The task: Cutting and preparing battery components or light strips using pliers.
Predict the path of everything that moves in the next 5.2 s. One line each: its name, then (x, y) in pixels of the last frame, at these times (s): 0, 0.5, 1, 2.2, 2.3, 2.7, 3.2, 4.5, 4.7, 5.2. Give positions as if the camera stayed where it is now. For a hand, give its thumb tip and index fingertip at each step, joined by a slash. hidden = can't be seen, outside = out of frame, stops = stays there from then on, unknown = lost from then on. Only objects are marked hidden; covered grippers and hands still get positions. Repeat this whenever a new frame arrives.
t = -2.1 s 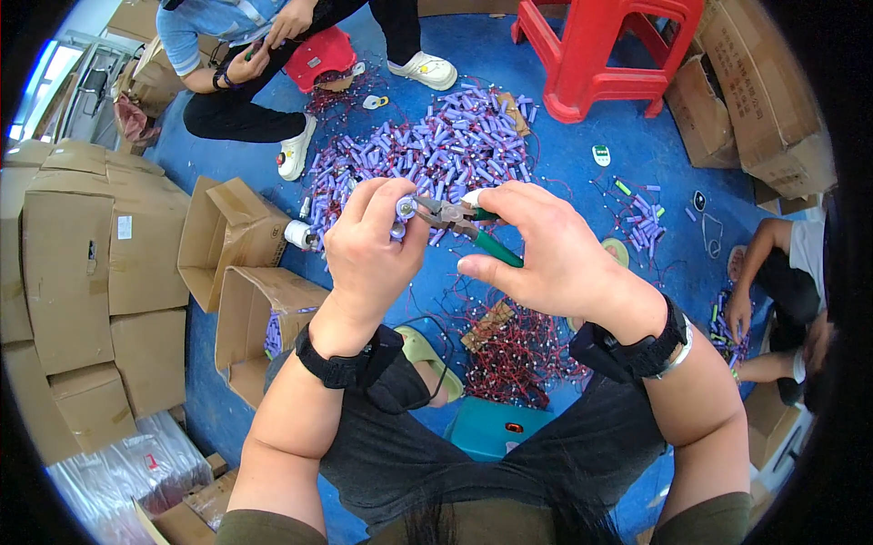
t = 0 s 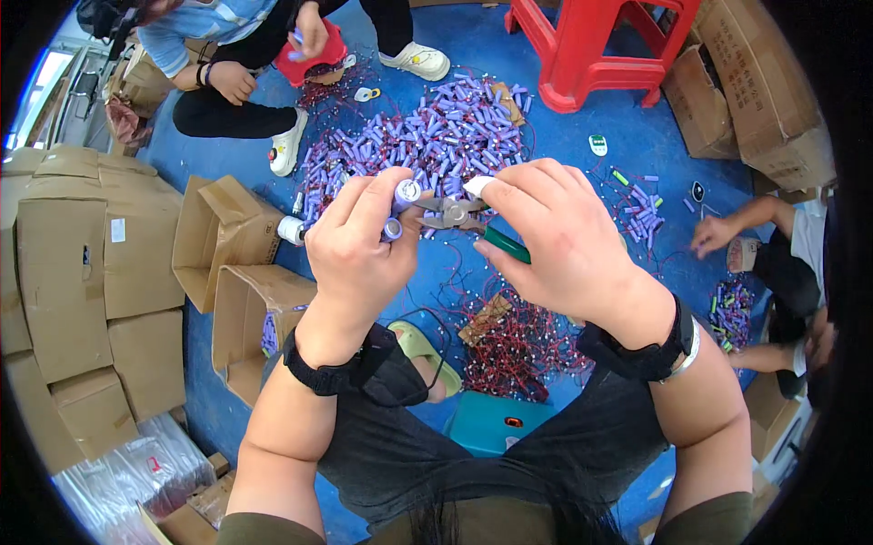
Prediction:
green-handled pliers: (464, 217) (470, 206) (472, 201) (468, 176) (468, 188) (518, 105) (508, 154) (481, 167) (500, 152) (544, 240)
bunch of purple batteries: (400, 208) (404, 214) (407, 221) (418, 195) (414, 209) (415, 195) (379, 199) (423, 186) (415, 191) (216, 311)
left hand: (413, 206)/(406, 172) (414, 207)/(408, 175) (430, 212)/(418, 184) (442, 196)/(424, 198) (443, 202)/(422, 197) (437, 189)/(438, 207) (358, 146)/(387, 148) (442, 201)/(432, 193) (415, 187)/(429, 201) (205, 298)/(212, 300)
right hand: (500, 248)/(484, 196) (492, 240)/(490, 186) (505, 221)/(495, 181) (491, 203)/(485, 165) (500, 213)/(492, 173) (546, 152)/(542, 115) (524, 200)/(522, 147) (523, 199)/(507, 163) (541, 167)/(531, 134) (562, 266)/(567, 236)

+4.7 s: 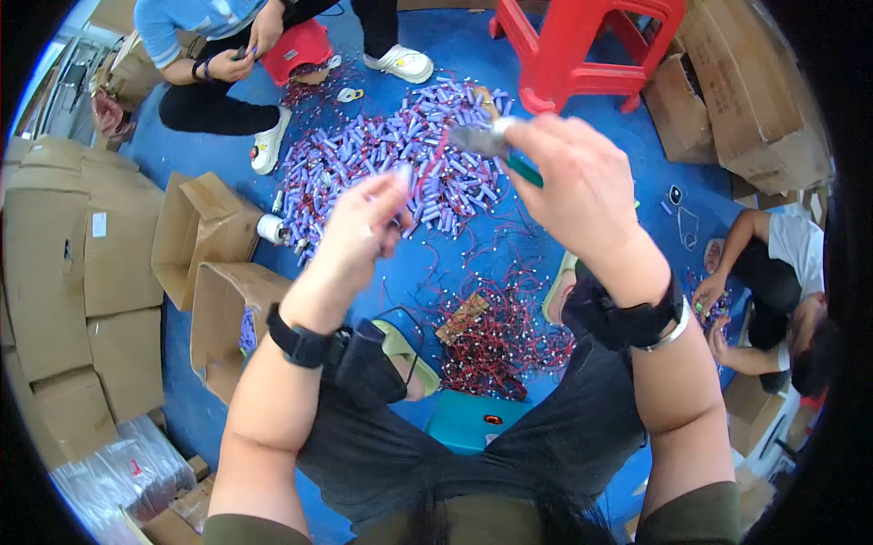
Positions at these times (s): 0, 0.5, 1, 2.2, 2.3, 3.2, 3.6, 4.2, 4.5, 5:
green-handled pliers: (488, 143) (527, 234) (579, 131) (542, 126) (499, 111) (389, 128) (480, 159) (431, 200) (434, 194) (449, 175)
bunch of purple batteries: (402, 181) (196, 303) hidden hidden hidden hidden hidden hidden hidden hidden
bunch of purple batteries: hidden hidden hidden hidden hidden hidden (359, 166) (376, 176) (389, 184) (400, 194)
left hand: (403, 177)/(415, 192) (186, 290)/(192, 292) (379, 191)/(374, 191) (382, 161)/(385, 168) (364, 158)/(367, 165) (316, 129)/(323, 134) (353, 161)/(361, 153) (367, 184)/(375, 159) (393, 197)/(384, 164) (402, 199)/(394, 182)
right hand: (528, 159)/(520, 127) (545, 259)/(550, 230) (582, 121)/(537, 127) (532, 130)/(513, 136) (490, 133)/(475, 136) (393, 169)/(401, 141) (465, 191)/(481, 164) (420, 230)/(436, 211) (427, 228)/(439, 197) (486, 187)/(486, 178)

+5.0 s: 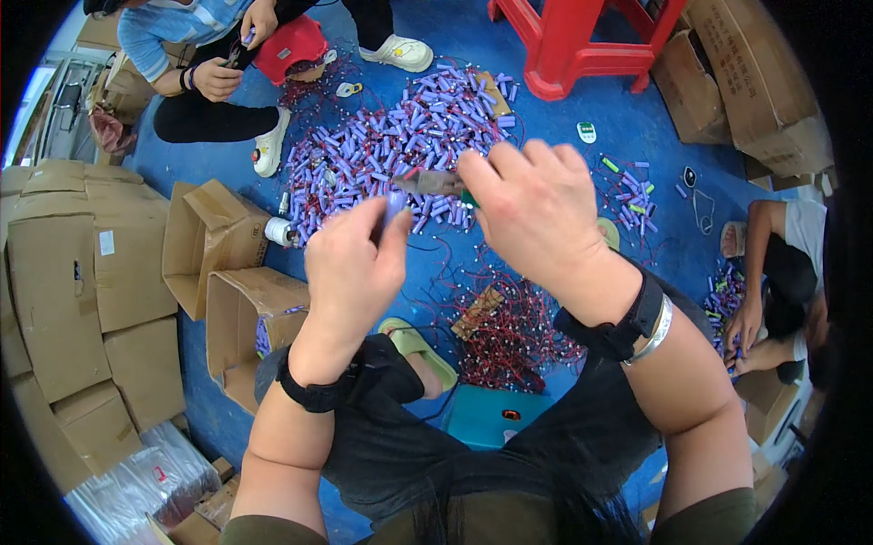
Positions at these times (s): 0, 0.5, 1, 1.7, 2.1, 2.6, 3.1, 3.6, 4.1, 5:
green-handled pliers: (445, 184) (472, 132) (436, 198) (413, 185) (429, 173) (459, 107) (483, 75) (542, 142) (451, 181) (450, 188)
bunch of purple batteries: (394, 207) (379, 192) (350, 193) (362, 191) (378, 184) (381, 207) (410, 203) (385, 201) (386, 194) (380, 198)
left hand: (397, 213)/(387, 195) (390, 183)/(400, 187) (314, 166)/(337, 173) (329, 164)/(364, 165) (386, 183)/(392, 190) (394, 197)/(401, 194) (440, 204)/(421, 179) (416, 184)/(424, 179) (416, 187)/(410, 172) (405, 202)/(402, 176)
right hand: (486, 194)/(485, 184) (473, 159)/(485, 137) (451, 230)/(452, 186) (432, 211)/(440, 172) (452, 190)/(462, 171) (475, 130)/(486, 109) (438, 108)/(455, 56) (558, 160)/(567, 124) (465, 211)/(469, 179) (471, 216)/(479, 182)

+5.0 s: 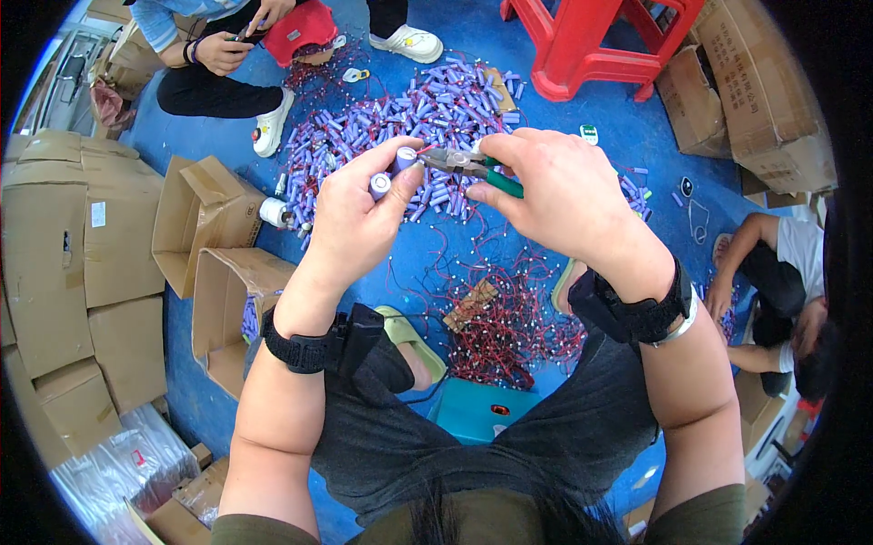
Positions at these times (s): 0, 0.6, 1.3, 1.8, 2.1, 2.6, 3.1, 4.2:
green-handled pliers: (465, 165) (466, 167) (468, 177) (466, 181) (479, 155) (467, 106) (313, 75) (423, 95)
bunch of purple batteries: (393, 170) (395, 171) (387, 186) (391, 195) (376, 185) (412, 196) hidden hidden
left hand: (419, 175)/(417, 151) (417, 171)/(419, 143) (418, 197)/(429, 165) (426, 208)/(430, 174) (410, 195)/(422, 166) (440, 201)/(440, 189) (465, 214)/(458, 185) (332, 149)/(343, 146)
right hand: (484, 193)/(494, 162) (481, 193)/(502, 171) (489, 194)/(489, 159) (488, 198)/(491, 167) (461, 196)/(472, 204) (443, 182)/(426, 149) (356, 220)/(361, 151) (397, 88)/(389, 119)

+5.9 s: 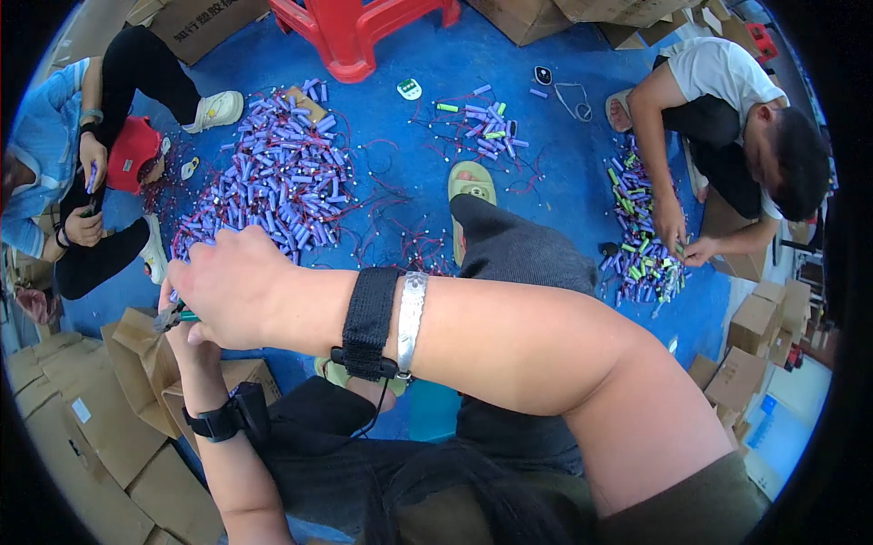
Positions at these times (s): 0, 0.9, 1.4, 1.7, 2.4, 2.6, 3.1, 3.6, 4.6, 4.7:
green-handled pliers: (179, 316) (179, 298) (178, 281) (181, 261) (204, 255) (206, 256) (193, 224) (334, 320) (353, 286) (354, 286)
bunch of purple batteries: hidden hidden (165, 298) (170, 289) (172, 289) (177, 292) (199, 288) (201, 452) hidden hidden
left hand: (187, 285)/(185, 267) (185, 280)/(185, 265) (172, 281)/(174, 267) (181, 273)/(178, 268) (188, 273)/(181, 273) (191, 274)/(178, 274) (200, 279)/(206, 275) (186, 422)/(193, 420) (315, 251)/(302, 242) (315, 252)/(303, 241)
right hand: (204, 336)/(197, 280) (207, 320)/(206, 266) (206, 304)/(214, 249) (202, 288)/(219, 236) (217, 286)/(233, 233) (220, 287)/(236, 233) (224, 249)/(218, 206) (365, 314)/(335, 281) (390, 303)/(359, 250) (389, 303)/(359, 250)

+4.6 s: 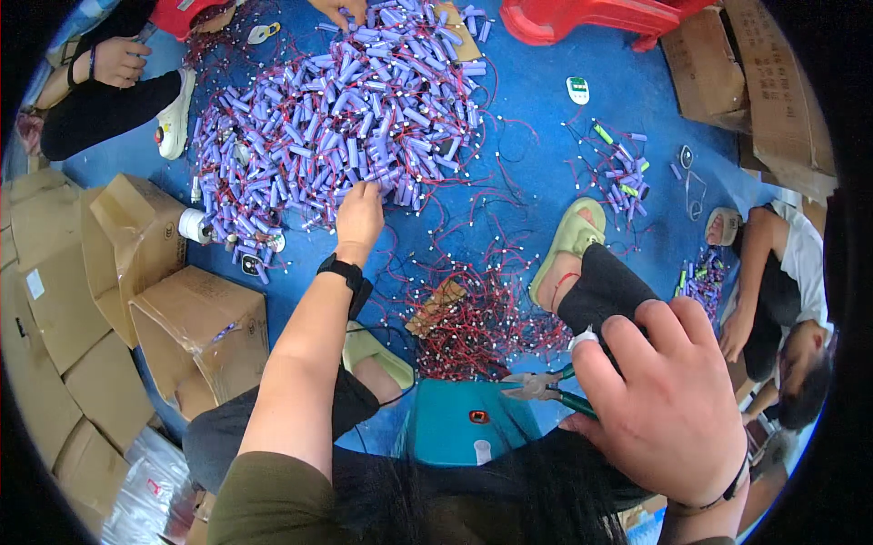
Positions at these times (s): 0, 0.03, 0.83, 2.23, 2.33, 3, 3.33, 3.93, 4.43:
green-handled pliers: (546, 388) (546, 389) (542, 391) (536, 415) (527, 415) (482, 402) (450, 360) (557, 222) (482, 179)
bunch of wired purple batteries: hidden hidden hidden (381, 191) (365, 164) (164, 131) (82, 225) (284, 426) (158, 341)
left hand: (381, 201)/(370, 184) (381, 203)/(372, 183) (380, 204)/(381, 182) (374, 198)/(378, 187) (365, 174)/(364, 163) (177, 101)/(168, 76) (54, 167)/(65, 132) (278, 442)/(251, 310) (162, 346)/(127, 249)
right hand: (582, 428)/(593, 366) (581, 427)/(593, 365) (574, 429)/(595, 370) (569, 436)/(577, 391) (572, 436)/(580, 389) (509, 412)/(512, 365) (475, 390)/(482, 309) (341, 485)/(370, 246) (324, 396)/(455, 206)

